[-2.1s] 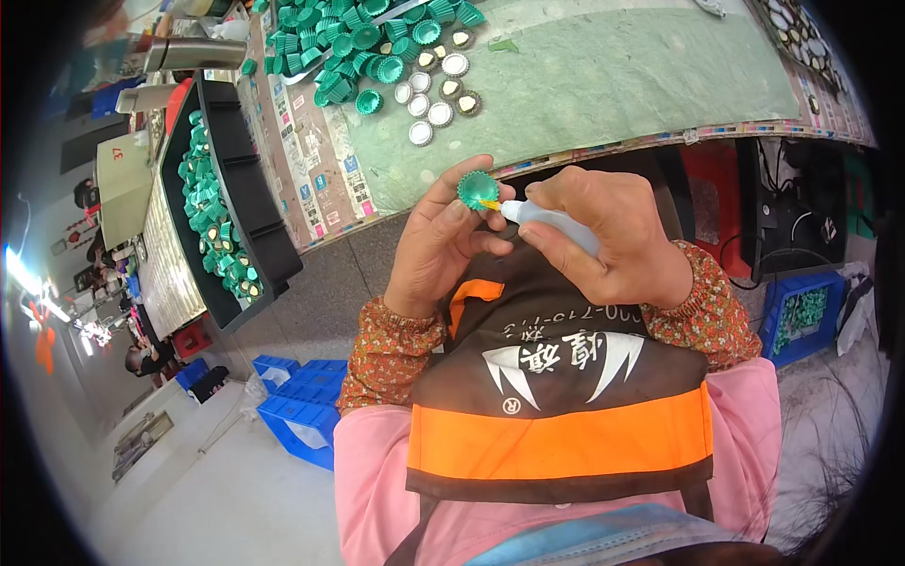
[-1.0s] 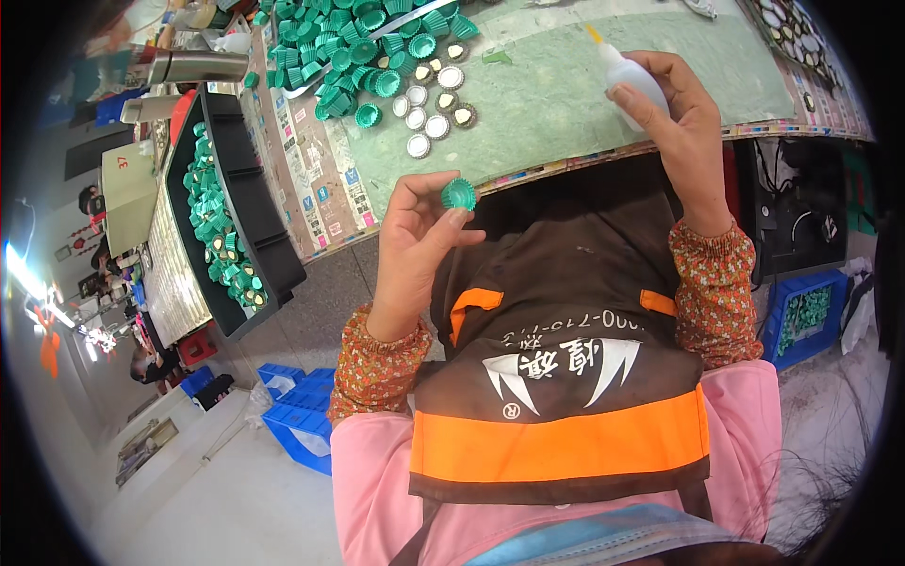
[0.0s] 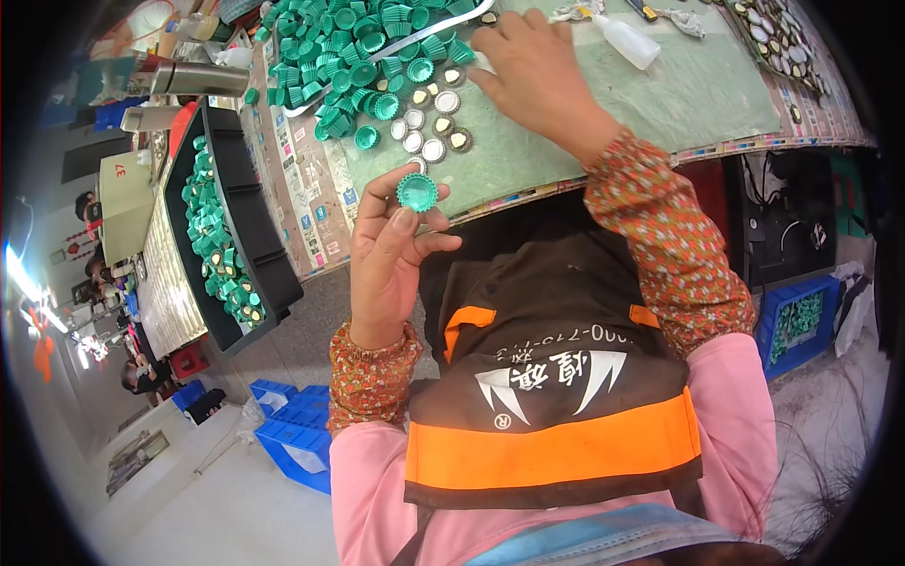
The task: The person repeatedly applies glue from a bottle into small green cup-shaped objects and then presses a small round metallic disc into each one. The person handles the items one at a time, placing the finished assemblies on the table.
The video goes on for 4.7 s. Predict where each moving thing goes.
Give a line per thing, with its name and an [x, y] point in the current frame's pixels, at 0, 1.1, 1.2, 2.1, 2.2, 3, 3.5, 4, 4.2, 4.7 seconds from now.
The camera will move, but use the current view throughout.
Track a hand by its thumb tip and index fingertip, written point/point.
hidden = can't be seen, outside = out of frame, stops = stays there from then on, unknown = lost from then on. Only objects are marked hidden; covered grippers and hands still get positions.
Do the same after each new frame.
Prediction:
green fluted cup: [416, 192] [418, 202] [428, 201] [462, 214] [466, 216] [473, 221] [480, 230] [483, 230] stops
brown round disc with gold heart: [489, 18] [527, 100] [534, 125] [479, 216] [478, 218] [489, 215] [522, 192] [506, 219] [497, 230] [490, 235]
left hand: [407, 210]/[413, 167] [402, 214]/[416, 178] [409, 212]/[425, 176] [439, 222]/[469, 189] [446, 222]/[473, 192] [451, 226]/[481, 200] [450, 235]/[493, 221] [461, 237]/[489, 212] [468, 238]/[491, 208] [474, 242]/[491, 210]
right hand: [484, 65]/[490, 44] [536, 106]/[546, 86] [549, 141]/[558, 113] [499, 231]/[490, 200] [496, 232]/[491, 202] [509, 228]/[508, 203] [539, 209]/[542, 185] [525, 231]/[525, 207] [515, 246]/[514, 218] [508, 253]/[506, 224]

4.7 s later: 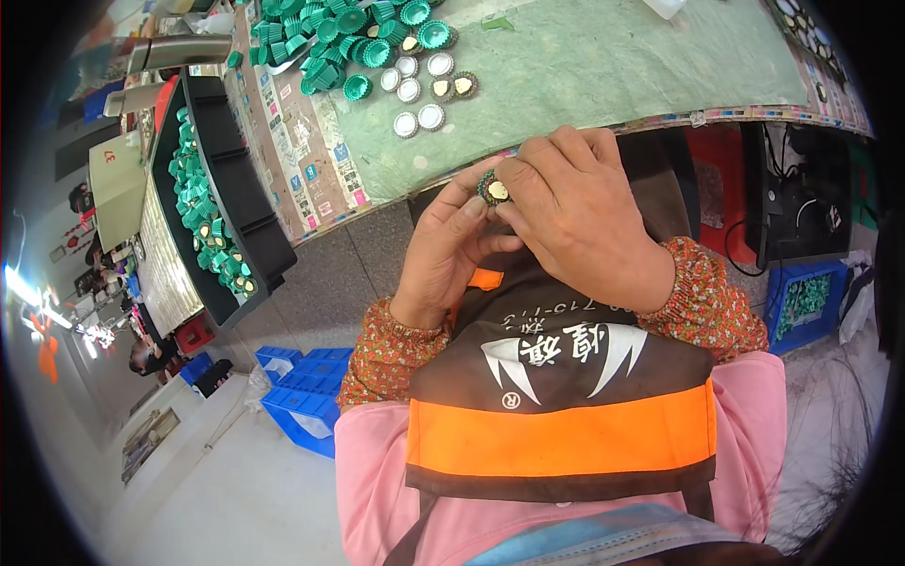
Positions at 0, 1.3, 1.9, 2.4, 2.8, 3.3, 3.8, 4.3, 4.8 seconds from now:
white glue bottle with yellow nozzle: [666, 6] [666, 6] [666, 6] [666, 6] outside outside [498, 114] [514, 127] [548, 149]
brown round disc with gold heart: [498, 190] [498, 196] [493, 204] [491, 207] hidden hidden hidden hidden hidden
green fluted cup: [356, 88] [356, 88] [356, 88] [356, 88] [356, 88] [355, 84] [461, 141] [490, 162] [446, 158]
left hand: [478, 198]/[497, 162] [492, 198]/[495, 171] [486, 203]/[488, 184] [486, 200]/[489, 184] [194, 228]/[201, 186] [358, 93]/[348, 79] [462, 145]/[458, 124] [491, 182]/[494, 136] [420, 170]/[460, 126]
right hand: [518, 210]/[515, 177] [521, 203]/[526, 181] [510, 207]/[513, 202] [503, 205]/[512, 200] [643, 12]/outside outside [483, 149]/[491, 105] [503, 148]/[514, 115] [541, 177]/[538, 119]

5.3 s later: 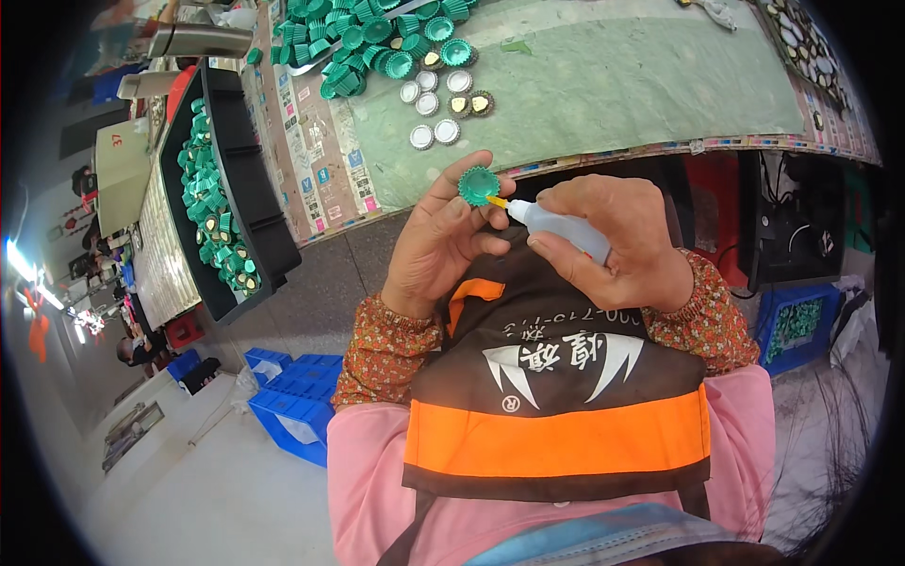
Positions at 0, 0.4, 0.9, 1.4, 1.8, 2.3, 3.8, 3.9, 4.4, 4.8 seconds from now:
white glue bottle with yellow nozzle: [563, 231] [561, 236] [561, 230] [567, 223] [565, 223] [658, 81] [667, 31] stops
green fluted cup: [478, 185] [484, 188] [485, 191] [481, 197] [481, 200] [463, 186] [407, 172] [406, 173] [444, 171] [457, 177]
brown round disc with gold heart: [458, 82] [458, 82] [458, 82] [458, 82] [458, 82] [458, 82] hidden [479, 78] [559, 107] [559, 108]
left hand: [460, 199]/[480, 152] [469, 202]/[487, 156] [464, 197]/[498, 177] [458, 198]/[488, 188] [467, 208]/[480, 190] [472, 208]/[447, 165] [403, 188]/[405, 153] [398, 189]/[403, 152] [420, 181]/[444, 147] [432, 185]/[458, 152]
right hand: [543, 241]/[548, 206] [540, 244]/[554, 222] [541, 237]/[551, 213] [546, 229]/[554, 198] [542, 229]/[557, 204] [647, 83]/[649, 60] [474, 75]/[462, 65] [494, 67]/[493, 56] [590, 100]/[583, 87] [584, 113]/[561, 92]

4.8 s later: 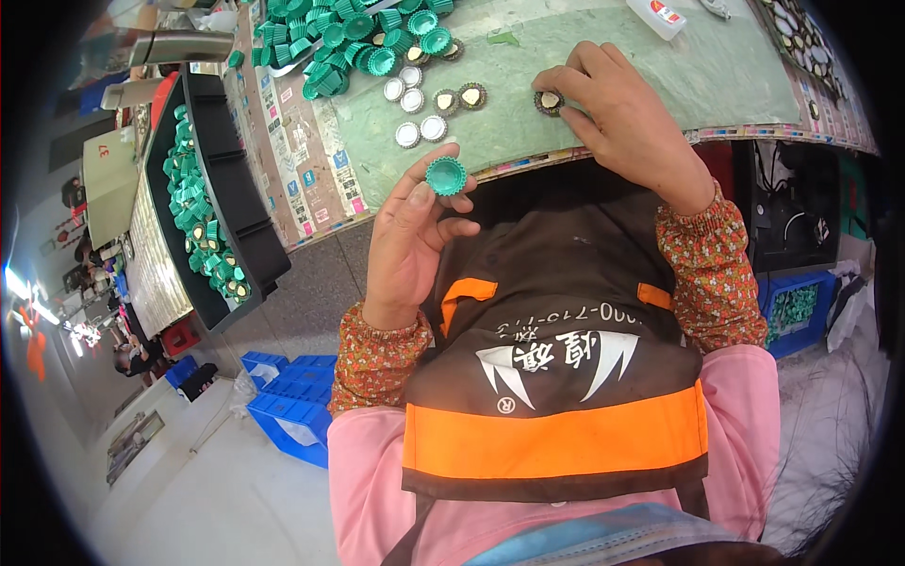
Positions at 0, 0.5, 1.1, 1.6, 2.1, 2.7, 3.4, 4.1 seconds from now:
green fluted cup: [445, 175] [460, 180] [470, 193] [475, 193] [476, 195] [477, 191] [479, 195] [458, 194]
brown round disc with gold heart: [549, 100] [494, 174] [480, 195] [486, 195] [486, 199] [483, 200] [480, 202] [455, 194]
left hand: [419, 185]/[446, 149] [438, 193]/[463, 155] [455, 201]/[476, 166] [457, 203]/[479, 168] [466, 203]/[480, 168] [474, 200]/[482, 170] [469, 197]/[480, 179] [444, 191]/[458, 180]
right hand: [575, 105]/[551, 84] [515, 194]/[511, 160] [506, 218]/[497, 188] [509, 220]/[503, 187] [510, 218]/[495, 188] [501, 214]/[503, 189] [496, 205]/[507, 199] [495, 193]/[504, 186]

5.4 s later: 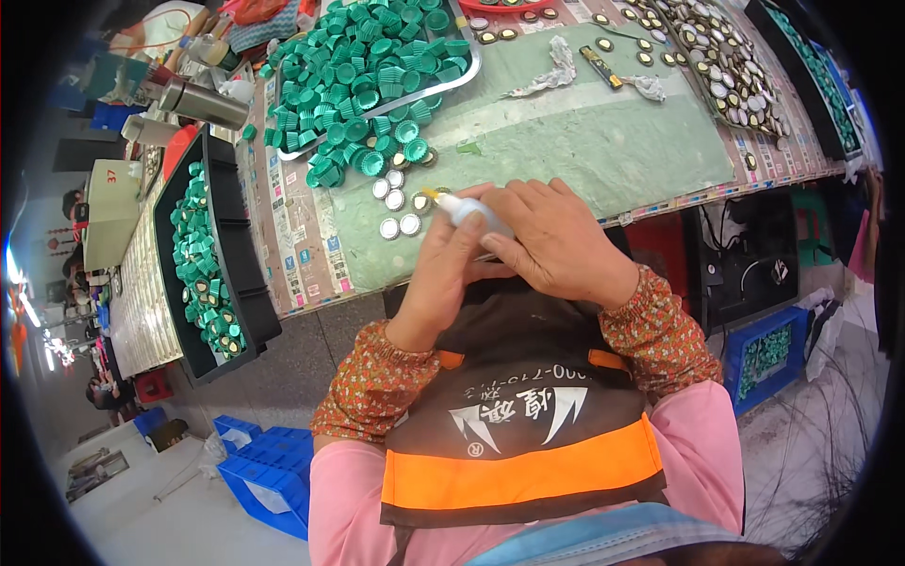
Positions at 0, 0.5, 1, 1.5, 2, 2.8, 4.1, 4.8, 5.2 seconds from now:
white glue bottle with yellow nozzle: [474, 216] [373, 293] [349, 340] [353, 358] [356, 360] [371, 357] stops
yellow and black utility knife: [600, 67] [596, 56] [365, 320] [358, 340] [348, 338] hidden hidden hidden hidden
left hand: [476, 212]/[486, 190] [387, 294]/[378, 263] [368, 335]/[358, 318] [374, 348]/[365, 337] [374, 350]/[368, 340] [390, 350]/[383, 340] stops
right hand: [499, 236]/[495, 209] [605, 61]/[609, 52] [394, 316]/[380, 313] [345, 316]/[381, 345] [352, 336]/[365, 340] [354, 331]/[369, 326] stops

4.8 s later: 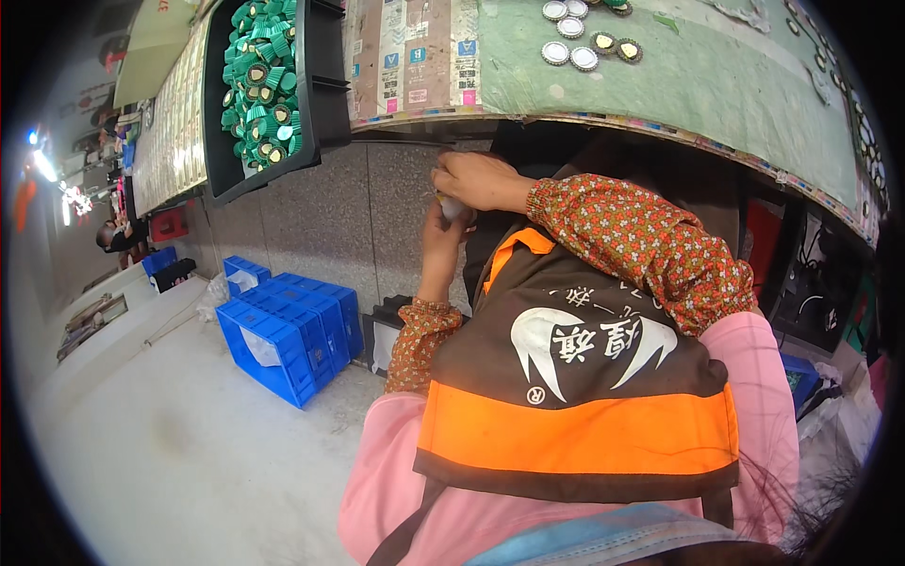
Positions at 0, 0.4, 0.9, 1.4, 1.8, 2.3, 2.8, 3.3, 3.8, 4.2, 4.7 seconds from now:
white glue bottle with yellow nozzle: [452, 207] [451, 204] [462, 180] [631, 85] [748, 77] [709, 67] [675, 90] [679, 114] [640, 128] [675, 108] [701, 152]
green fluted cup: outside outside outside outside outside [628, 17] [635, 114] [605, 111] [613, 156] [599, 142] [575, 120]
left hand: [466, 211]/[458, 196] [464, 211]/[456, 196] [485, 189]/[469, 156] [649, 116]/[619, 50] [611, 5]/outside [631, 25]/[633, 8] [622, 98]/[637, 99] [592, 104]/[606, 98] [596, 126]/[608, 123] [591, 141]/[610, 116] [565, 127]/[578, 95]
right hand: [435, 173]/[452, 177] [432, 171]/[447, 172] [653, 98]/[646, 73] [691, 99]/[696, 61] [745, 71]/[730, 58] [679, 69]/[691, 46] [652, 101]/[652, 77] [662, 125]/[671, 93] [634, 142]/[637, 100] [662, 126]/[663, 85] [681, 160]/[694, 120]

